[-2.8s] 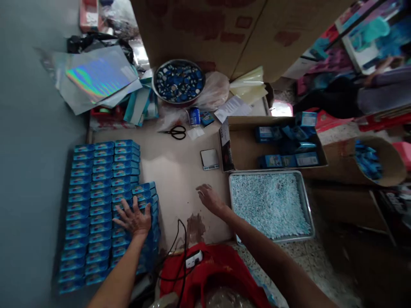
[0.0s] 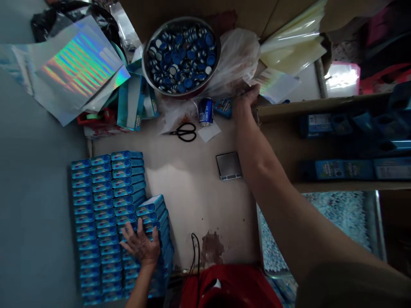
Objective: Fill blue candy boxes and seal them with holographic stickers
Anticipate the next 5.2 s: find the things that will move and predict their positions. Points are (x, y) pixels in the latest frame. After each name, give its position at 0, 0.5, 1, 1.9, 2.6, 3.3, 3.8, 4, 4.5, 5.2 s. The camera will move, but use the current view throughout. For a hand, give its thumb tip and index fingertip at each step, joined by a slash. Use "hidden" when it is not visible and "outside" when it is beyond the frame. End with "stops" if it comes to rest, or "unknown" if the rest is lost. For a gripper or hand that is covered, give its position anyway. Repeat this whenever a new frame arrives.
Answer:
holographic sticker sheet: hidden (209, 155) (210, 215) (208, 258) (221, 254) (222, 227) (227, 223) stops
holographic sticker strip: hidden hidden hidden hidden hidden outside (158, 201) (157, 204) (160, 200) (156, 248)
left hand: (154, 226)/(139, 220) (155, 225)/(140, 219) (151, 248)/(146, 240) (204, 294)/(206, 281) (206, 275)/(210, 273) (201, 237)/(205, 236) (158, 298)/(165, 291) (161, 279)/(165, 275) (160, 283)/(164, 280) (161, 260)/(165, 249)

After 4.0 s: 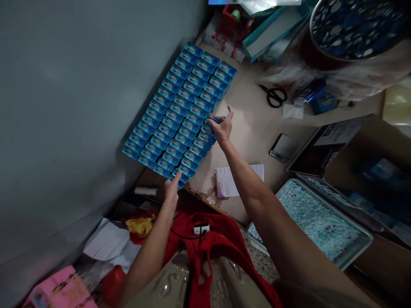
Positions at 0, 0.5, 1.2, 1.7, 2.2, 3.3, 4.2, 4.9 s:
holographic sticker strip: (220, 119) (224, 118) (228, 134) (228, 138) (224, 136) (227, 133) (223, 127) (221, 126)
left hand: (182, 170)/(179, 173) (183, 170)/(180, 174) (217, 147)/(215, 148) (214, 140)/(210, 135) (228, 137)/(225, 140) (224, 125)/(217, 130) (218, 122)/(217, 125) (215, 121)/(213, 122)
right hand: (210, 115)/(227, 104) (216, 118)/(232, 107) (232, 142)/(234, 144) (235, 136)/(234, 140) (230, 136)/(223, 137) (222, 144)/(228, 132) (230, 128)/(228, 136) (228, 126)/(226, 134)

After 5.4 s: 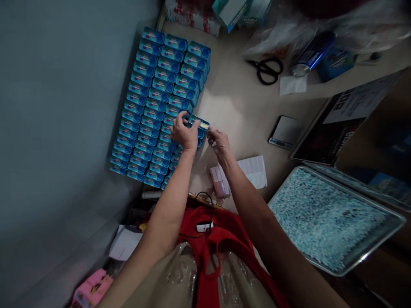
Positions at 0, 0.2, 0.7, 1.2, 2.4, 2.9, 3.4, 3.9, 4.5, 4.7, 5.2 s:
holographic sticker sheet: (239, 175) (239, 175) (239, 175) (234, 177) (232, 181) stops
holographic sticker strip: (203, 125) (201, 125) (198, 118) (193, 119) (193, 119) (193, 119) (193, 119) (196, 123) hidden hidden hidden
teal cardboard tray: (231, 11) (231, 11) (231, 11) (231, 11) outside (241, 144) (212, 133) (185, 150) stops
teal cardboard tray: (257, 11) (257, 11) (257, 11) (257, 11) outside (269, 133) (263, 142) stops
bunch of blue candy boxes: (199, 129) (199, 129) (199, 129) (199, 129) (199, 129) (199, 129) (199, 129) (194, 132) (191, 132) (189, 132) (225, 117)
left hand: (196, 121)/(187, 115) (193, 120)/(185, 112) (191, 114)/(182, 110) (174, 120)/(172, 118) (184, 142)/(170, 126) (185, 138)/(170, 122) (190, 140)/(174, 123) (190, 174)/(192, 159) stops
right hand: (207, 125)/(210, 131) (205, 122)/(207, 131) (210, 124)/(213, 131) (251, 188)/(250, 190) (236, 3)/(232, 19) (252, 162)/(244, 161) (221, 135)/(219, 130) (193, 144)/(195, 115) (194, 142)/(188, 110) (193, 138)/(184, 109) (224, 130)/(224, 96)

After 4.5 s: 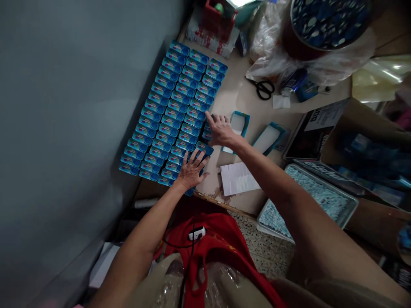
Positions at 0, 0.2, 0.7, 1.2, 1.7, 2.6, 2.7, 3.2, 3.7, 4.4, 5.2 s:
bunch of blue candy boxes: (209, 132) (207, 131) (241, 119) (240, 120) (247, 119) stops
bunch of blue candy boxes: (202, 154) (202, 154) (202, 154) (202, 154) (201, 156) (220, 150) (233, 147) (238, 141) stops
bunch of blue candy boxes: (194, 175) (194, 175) (194, 175) (194, 175) (194, 175) (194, 175) (194, 175) (194, 175) (194, 175) (191, 176) (300, 142)
left hand: (207, 174)/(209, 159) (206, 173)/(208, 158) (207, 172)/(209, 157) (207, 173)/(210, 157) (190, 182)/(191, 173) (195, 186)/(198, 173) (195, 186)/(198, 174) (198, 189)/(199, 175) (153, 190)/(152, 188) (183, 191)/(178, 191) (237, 177)/(237, 175)
right hand: (208, 142)/(205, 112) (207, 138)/(203, 111) (238, 130)/(241, 102) (235, 128)/(238, 103) (196, 166)/(203, 136) (219, 160)/(226, 135) (231, 157)/(237, 136) (231, 152)/(236, 131) (218, 161)/(230, 136) (191, 184)/(192, 158) (285, 153)/(325, 131)

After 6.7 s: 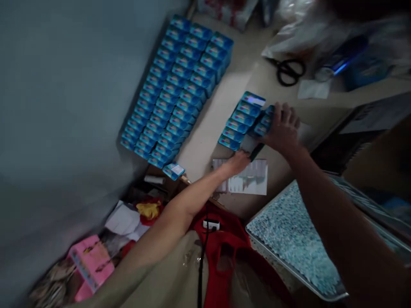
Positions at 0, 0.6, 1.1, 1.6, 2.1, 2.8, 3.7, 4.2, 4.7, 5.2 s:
holographic sticker sheet: (243, 177) (243, 177) (243, 177) (243, 177) (243, 177) (243, 177) (243, 177) (227, 174) (229, 176) (233, 177)
teal cardboard tray: (254, 144) (249, 150) stops
single blue candy box: (173, 171) (169, 172) (232, 107) (237, 84) (242, 61) stops
bunch of blue candy boxes: (160, 155) (160, 155) (160, 155) (160, 155) (160, 155) (161, 159) (164, 163) (244, 164) (253, 154) (251, 148)
left hand: (245, 162)/(246, 165) (137, 175)/(141, 173) (131, 167)/(136, 165) (133, 184)/(136, 183) (144, 160)/(147, 156) (153, 164)/(158, 155) (144, 173)/(141, 167) (209, 176)/(213, 172) (225, 161)/(228, 156) (241, 161)/(241, 152)
right hand: (255, 129)/(274, 105) (167, 180)/(170, 172) (208, 117)/(217, 103) unknown

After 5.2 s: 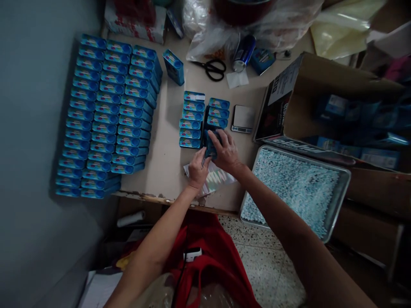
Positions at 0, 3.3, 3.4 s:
bunch of blue candy boxes: (214, 142) (212, 120) (212, 120)
left hand: (211, 157)/(207, 149) (159, 215)/(158, 208) (179, 193)/(177, 188)
right hand: (211, 153)/(208, 134) (218, 154)/(218, 147) unknown

